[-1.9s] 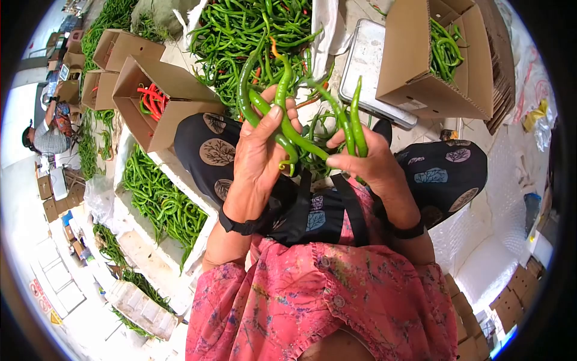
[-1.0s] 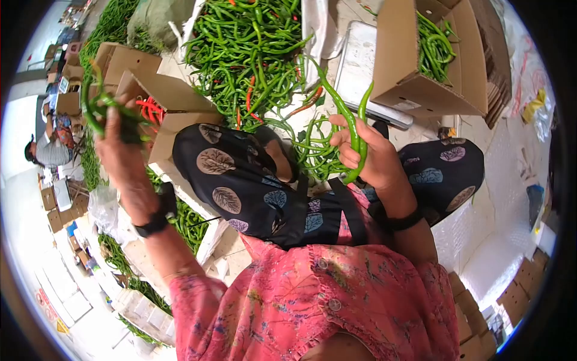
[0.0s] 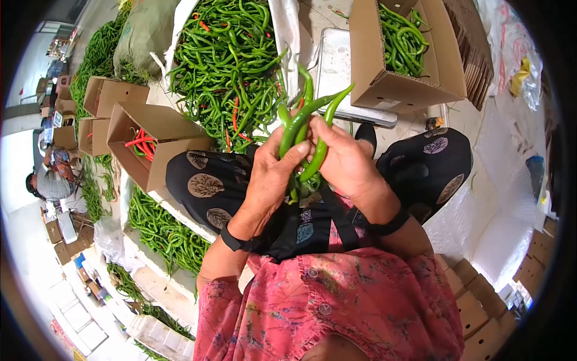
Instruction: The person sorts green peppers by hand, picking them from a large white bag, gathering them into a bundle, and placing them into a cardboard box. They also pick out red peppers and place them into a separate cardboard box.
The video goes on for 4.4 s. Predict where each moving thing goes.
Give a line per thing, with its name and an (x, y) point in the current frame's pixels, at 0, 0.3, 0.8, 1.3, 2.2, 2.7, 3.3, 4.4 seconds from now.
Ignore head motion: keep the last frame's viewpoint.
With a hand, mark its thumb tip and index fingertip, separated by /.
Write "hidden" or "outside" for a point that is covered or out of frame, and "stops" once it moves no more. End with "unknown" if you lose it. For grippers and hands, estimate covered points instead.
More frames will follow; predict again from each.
bunch of dark green peppers: (292, 131) (320, 127) outside (428, 39) hidden hidden hidden hidden
pair of long green peppers: (321, 134) (344, 115) (381, 10) (436, 42) hidden hidden hidden hidden
handful of curly green peppers: hidden hidden hidden hidden hidden hidden (249, 98) (208, 92)
left hand: (306, 146)/(305, 127) (337, 153)/(325, 131) (398, 4)/(387, 7) (436, 45)/(417, 32) (243, 124)/(230, 108) (242, 111)/(236, 103) (252, 102)/(241, 96) (213, 89)/(217, 87)
right hand: (322, 121)/(297, 119) (340, 112)/(316, 112) (465, 137)/(454, 119) (387, 138)/(374, 139) (297, 126)/(292, 130) (282, 109)/(280, 109) (265, 103)/(269, 100) (250, 85)/(251, 91)

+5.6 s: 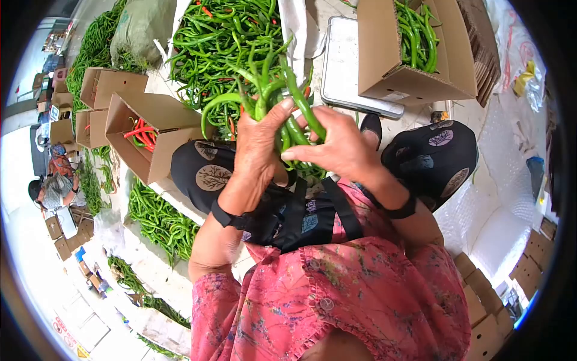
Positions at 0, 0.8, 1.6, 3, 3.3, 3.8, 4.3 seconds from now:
handful of curly green peppers: (269, 106) (281, 120) (287, 118) (248, 115) (270, 116) (291, 134) (297, 137)
bundle of long green peppers: (303, 104) (362, 123) (326, 128) (383, 134) (388, 120) (443, 88) (433, 43)
left hand: (289, 100)/(284, 89) (287, 116)/(288, 105) (291, 106)/(301, 103) (243, 105)/(244, 91) (271, 120)/(258, 100) (303, 141)/(298, 124) (304, 143)/(301, 125)
right hand: (295, 148)/(302, 128) (347, 134)/(347, 134) (301, 117)/(301, 118) (381, 127)/(374, 140) (384, 96)/(366, 104) (456, 69)/(435, 60) (412, 91)/(410, 62)

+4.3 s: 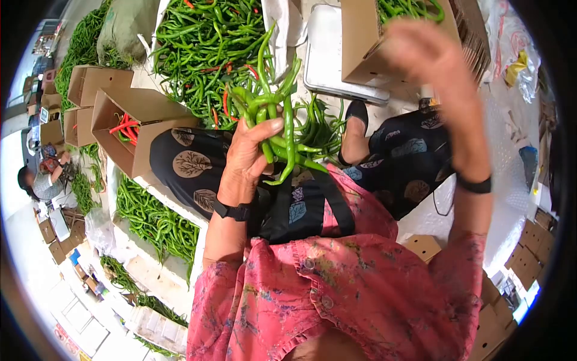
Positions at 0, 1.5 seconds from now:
left hand: (280, 122)/(277, 105) (266, 120)/(279, 97)
right hand: (390, 59)/(387, 33) (288, 101)/(281, 100)

